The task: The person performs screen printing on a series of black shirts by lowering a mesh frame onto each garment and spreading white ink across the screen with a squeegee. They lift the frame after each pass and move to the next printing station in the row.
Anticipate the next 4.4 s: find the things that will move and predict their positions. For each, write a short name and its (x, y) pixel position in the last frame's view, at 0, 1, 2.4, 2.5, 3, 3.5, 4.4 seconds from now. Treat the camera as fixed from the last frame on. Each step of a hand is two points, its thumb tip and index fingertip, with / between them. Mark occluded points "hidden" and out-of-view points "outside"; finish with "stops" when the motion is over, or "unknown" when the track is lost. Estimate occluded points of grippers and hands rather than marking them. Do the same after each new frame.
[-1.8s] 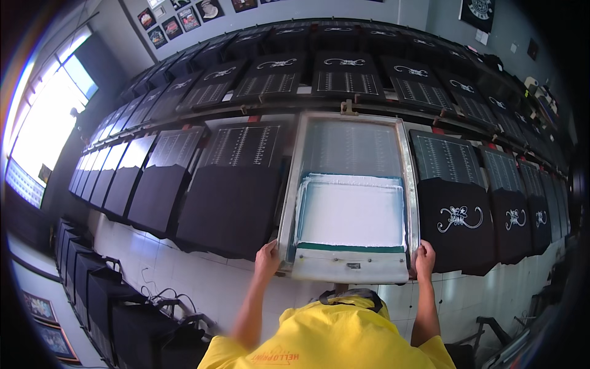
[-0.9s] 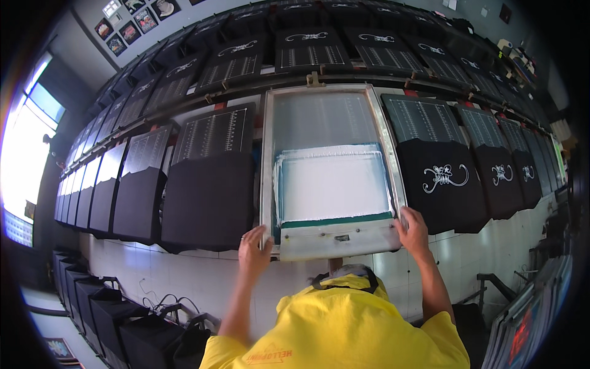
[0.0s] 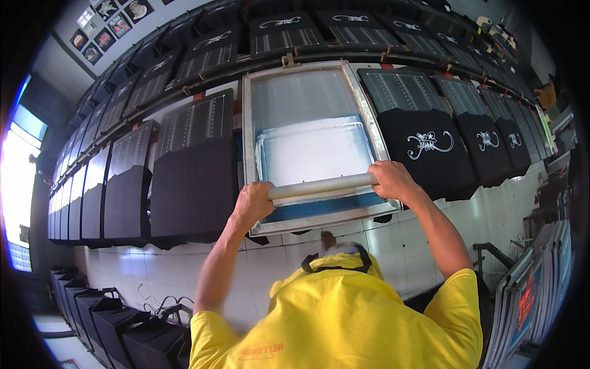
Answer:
metal squeegee with green blade: (323, 187) (314, 144) (315, 158) (312, 149) (310, 142) (323, 213) (310, 143)
left hand: (266, 199)/(271, 191) (264, 155)/(269, 147) (264, 173)/(268, 159) (263, 164)/(268, 151) (258, 156)/(262, 146) (270, 230)/(274, 216) (261, 158)/(266, 148)
right hand: (378, 184)/(375, 177) (364, 140)/(361, 136) (366, 155)/(364, 150) (364, 146)/(361, 141) (362, 138)/(360, 136) (379, 211)/(375, 203) (361, 137)/(358, 133)

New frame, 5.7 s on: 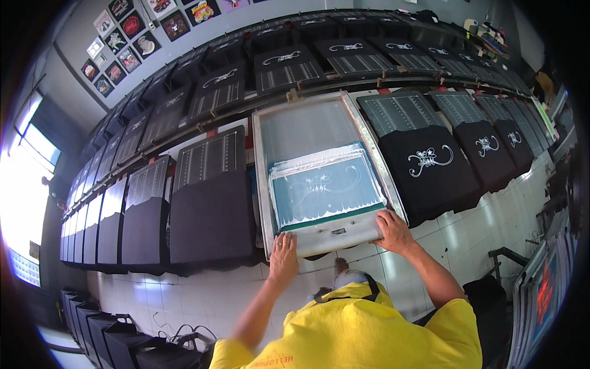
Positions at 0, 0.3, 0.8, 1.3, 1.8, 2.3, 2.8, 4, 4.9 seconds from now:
metal-framed mesh printing screen: (319, 169) (319, 166) (318, 168) (322, 171) (314, 175) (244, 193) (226, 194) (225, 193) (219, 192)
metal squeegee with green blade: (336, 232) (335, 233) (337, 237) (340, 238) (331, 250) (252, 263) (230, 257) (226, 256) (215, 258)
left hand: (291, 256)/(293, 235) (298, 255)/(290, 234) (263, 233)/(263, 233) (262, 229)/(263, 232) (251, 238)/(252, 240) (190, 253)/(192, 252) (175, 245)/(178, 245) (176, 245)/(178, 246) (170, 244)/(171, 244)
right hand: (373, 242)/(378, 218) (380, 224)/(385, 208) (399, 194)/(397, 194) (402, 190)/(400, 194) (403, 202)/(402, 201) (322, 220)/(321, 216) (293, 218)/(295, 215) (288, 220)/(291, 216) (276, 221)/(279, 219)

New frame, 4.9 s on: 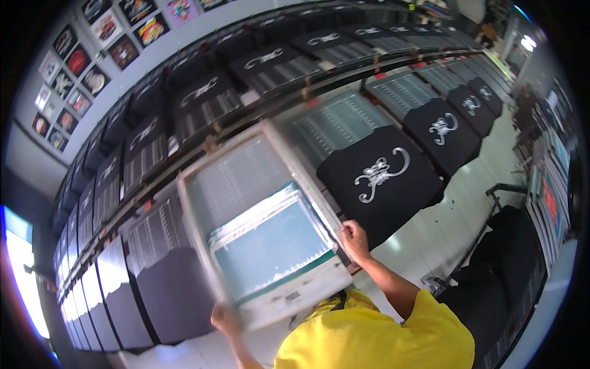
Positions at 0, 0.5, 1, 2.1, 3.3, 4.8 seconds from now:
metal-framed mesh printing screen: (258, 220) (251, 227) (253, 232) (253, 228) stops
metal squeegee with green blade: (291, 294) (288, 296) (280, 290) (249, 218) (285, 289) (298, 291)
left hand: (223, 302)/(222, 301) (212, 303)/(211, 300) (290, 315)/(298, 310) (299, 305)/(307, 318) (300, 303)/(305, 310) (226, 309)/(226, 309)
right hand: (344, 227)/(344, 225) (335, 239)/(334, 229) (311, 289)/(293, 278) (269, 214)/(261, 209) (309, 288)/(301, 280) (354, 229)/(353, 224)

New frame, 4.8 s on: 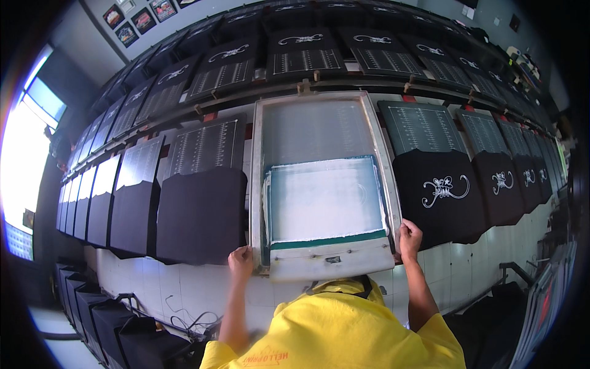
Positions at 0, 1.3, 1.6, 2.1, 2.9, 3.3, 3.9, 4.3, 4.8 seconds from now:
metal squeegee with green blade: (331, 258) (328, 233) (328, 245) (326, 226) (326, 215) (328, 254) (323, 198) (322, 181) (327, 240)
left hand: (250, 247)/(249, 248) (271, 242)/(276, 233) (271, 252)/(277, 242) (271, 233)/(277, 223) (267, 223)/(272, 214) (272, 266)/(278, 251) (270, 208)/(275, 195) (268, 191)/(273, 182) (271, 251)/(276, 238)
right hand: (403, 225)/(403, 220) (384, 231)/(385, 225) (387, 243)/(382, 233) (383, 226)/(376, 218) (384, 214)/(378, 205) (387, 252)/(381, 244) (378, 196)/(374, 190) (376, 180)/(373, 175) (384, 238)/(379, 232)

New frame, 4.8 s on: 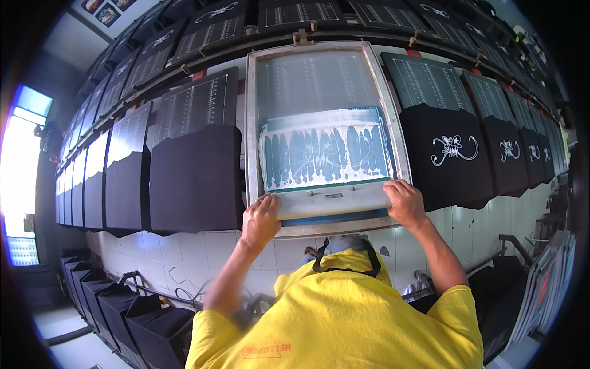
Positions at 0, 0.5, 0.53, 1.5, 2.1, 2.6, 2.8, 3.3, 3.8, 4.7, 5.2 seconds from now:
metal-framed mesh printing screen: (323, 134) (323, 134) (323, 134) (323, 134) (323, 134) (321, 134) (321, 133) (322, 134) (321, 131) (197, 154) (200, 151)
metal squeegee with green blade: (332, 198) (328, 173) (328, 168) (330, 176) (331, 215) (332, 215) (332, 218) (332, 220) (334, 226) (207, 231) (208, 224)
left hand: (271, 212)/(276, 198) (269, 186)/(274, 173) (269, 182)/(274, 169) (263, 187)/(269, 177) (278, 237)/(282, 213) (252, 203)/(249, 195) (249, 199)/(249, 196) (249, 196)/(251, 196) (247, 200)/(249, 198) (153, 214)/(152, 208) (154, 209)/(154, 203)
right hand: (393, 196)/(388, 190) (388, 170)/(384, 164) (387, 166)/(383, 160) (392, 173)/(389, 166) (373, 230)/(383, 207) (411, 183)/(412, 177) (412, 178)/(411, 176) (412, 175)/(411, 175) (418, 183)/(415, 180) (285, 193)/(288, 187) (285, 187)/(287, 182)

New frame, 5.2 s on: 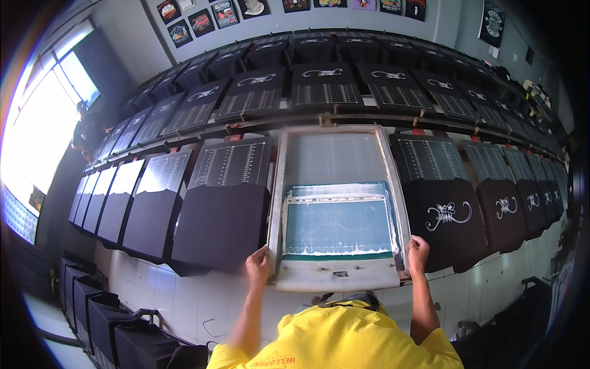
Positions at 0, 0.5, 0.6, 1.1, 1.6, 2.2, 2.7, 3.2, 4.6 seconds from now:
metal squeegee with green blade: (338, 273) (337, 274) (337, 274) (335, 274) (333, 273) (334, 266) (336, 208) (336, 194) (339, 272)
left hand: (265, 252)/(263, 246) (265, 253)/(263, 247) (265, 254)/(263, 247) (265, 251)/(264, 247) (294, 289)/(299, 291) (328, 285)/(336, 296) (337, 288)/(344, 300) (340, 287)/(337, 304) (336, 294)/(336, 299)
right hand: (411, 240)/(410, 236) (410, 242)/(409, 238) (409, 242)/(409, 239) (407, 241)/(407, 238) (355, 291)/(353, 267) (358, 271)/(353, 262) (356, 213)/(355, 203) (354, 196)/(354, 187) (347, 292)/(352, 272)

